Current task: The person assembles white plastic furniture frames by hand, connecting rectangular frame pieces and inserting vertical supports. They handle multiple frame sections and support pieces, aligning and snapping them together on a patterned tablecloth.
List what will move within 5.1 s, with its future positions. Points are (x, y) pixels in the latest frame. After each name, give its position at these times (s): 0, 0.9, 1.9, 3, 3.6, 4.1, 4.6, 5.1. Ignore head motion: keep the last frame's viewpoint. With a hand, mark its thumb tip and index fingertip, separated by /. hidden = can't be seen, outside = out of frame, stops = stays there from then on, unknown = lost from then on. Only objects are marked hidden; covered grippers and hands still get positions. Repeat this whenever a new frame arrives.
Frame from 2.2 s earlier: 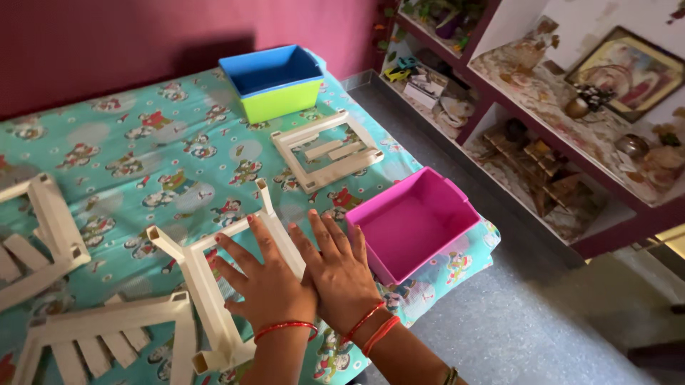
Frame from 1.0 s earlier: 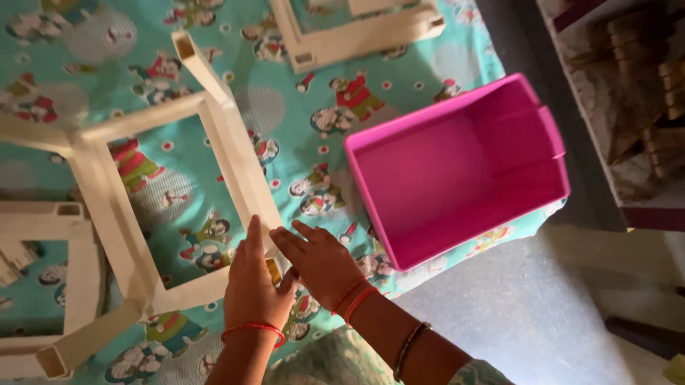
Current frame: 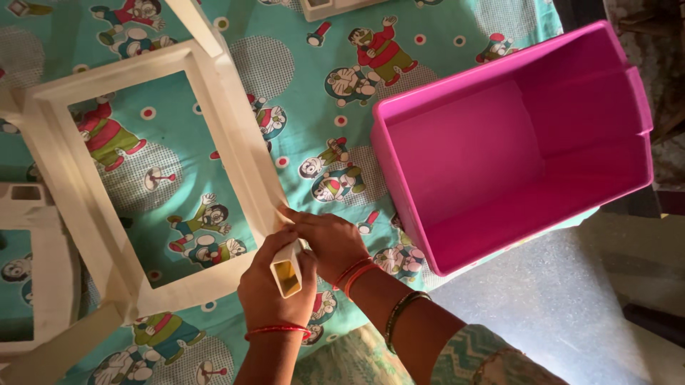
white plastic support leg: (287, 269) (239, 275) hidden hidden hidden hidden hidden outside
left hand: (305, 253)/(294, 236) (278, 264)/(238, 246) unknown
right hand: (301, 251)/(284, 228) (286, 225)/(271, 204) unknown

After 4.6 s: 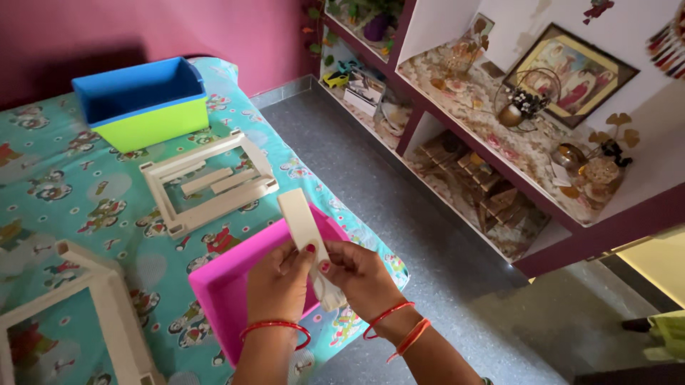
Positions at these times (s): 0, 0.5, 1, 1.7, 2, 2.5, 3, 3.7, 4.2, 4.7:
white plastic support leg: (310, 248) (337, 216) (367, 201) (349, 220) (341, 249) (332, 267) stops
pink plastic bin: (246, 283) (246, 283) (246, 283) (256, 289) (239, 274) (226, 258) (218, 213) (169, 164) (90, 159) (81, 183)
left hand: (310, 248)/(309, 240) (324, 205)/(326, 209) (352, 215)/(331, 224) (336, 247)/(319, 244) (330, 248)/(314, 237) (322, 243)/(307, 228) (313, 227)/(302, 214) (248, 191)/(190, 189) (80, 182)/(90, 176) (64, 194)/(77, 204)
right hand: (325, 266)/(312, 251) (350, 231)/(342, 219) (378, 205)/(372, 200) (359, 221)/(353, 219) (352, 245)/(350, 247) (324, 216)/(320, 227) (303, 190)/(304, 189) (237, 173)/(238, 173) (150, 172)/(154, 172) (141, 196)/(144, 198)

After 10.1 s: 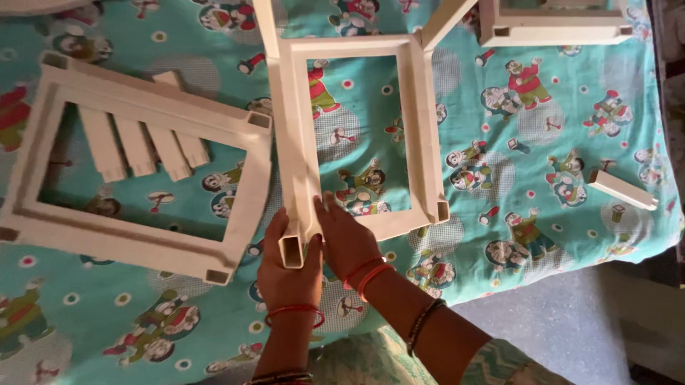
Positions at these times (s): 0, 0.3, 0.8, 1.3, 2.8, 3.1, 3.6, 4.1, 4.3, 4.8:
white plastic support leg: (292, 244) (290, 260) (291, 262) (267, 280) outside outside outside (635, 179) (606, 182) (584, 192)
left hand: (315, 237)/(282, 209) (306, 242)/(293, 229) (303, 244)/(296, 232) (297, 259)/(282, 246) outside outside outside (624, 199)/(589, 161) (596, 203)/(563, 167) (566, 212)/(533, 181)
right hand: (322, 240)/(319, 196) (319, 241)/(310, 209) (313, 242)/(309, 213) (323, 236)/(301, 208) outside outside outside (665, 201)/(662, 191) (638, 194)/(631, 191) (623, 199)/(615, 194)

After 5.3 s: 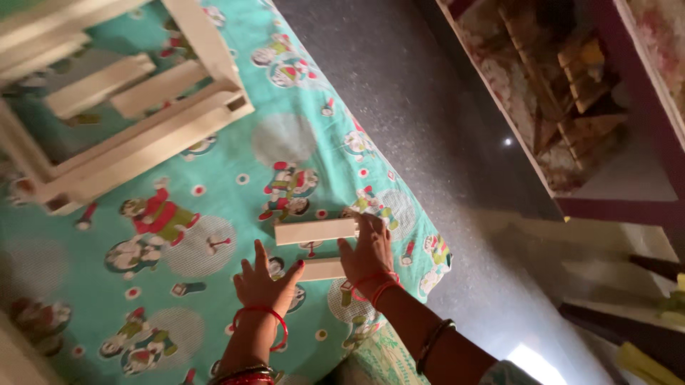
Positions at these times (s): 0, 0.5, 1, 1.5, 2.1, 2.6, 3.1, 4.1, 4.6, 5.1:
white plastic support leg: outside outside outside outside outside outside outside outside outside (178, 320)
left hand: (304, 265)/(256, 240) (190, 329)/(124, 297) outside outside outside outside outside outside outside (133, 334)/(140, 326)
right hand: (341, 241)/(352, 213) (178, 360)/(182, 303) outside outside outside outside outside/(9, 251) outside outside/(54, 251) (228, 308)/(259, 297)

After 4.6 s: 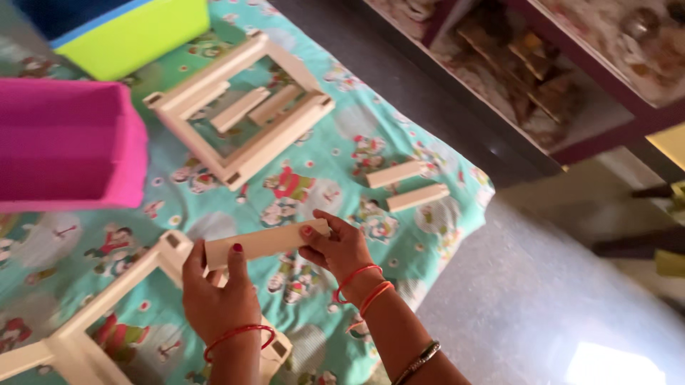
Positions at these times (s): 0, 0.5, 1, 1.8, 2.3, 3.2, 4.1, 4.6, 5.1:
white plastic support leg: (268, 242) (378, 258) (405, 258) (411, 251) stops
white plastic support leg: (24, 359) (24, 359) (24, 359) (24, 359) (24, 359) (24, 359) (50, 377) outside outside
left hand: (239, 254)/(204, 248) (361, 265)/(350, 271) (392, 272)/(364, 265) (393, 272)/(357, 257) (339, 315)/(295, 294) outside (78, 350)/(64, 344) (56, 369)/(41, 362) outside
right hand: (308, 229)/(313, 213) (399, 249)/(413, 240) (423, 258)/(424, 246) (420, 261)/(429, 230) (355, 311)/(354, 262) outside/(63, 384) (119, 351)/(110, 331) (106, 370)/(75, 336) (119, 364)/(102, 332)

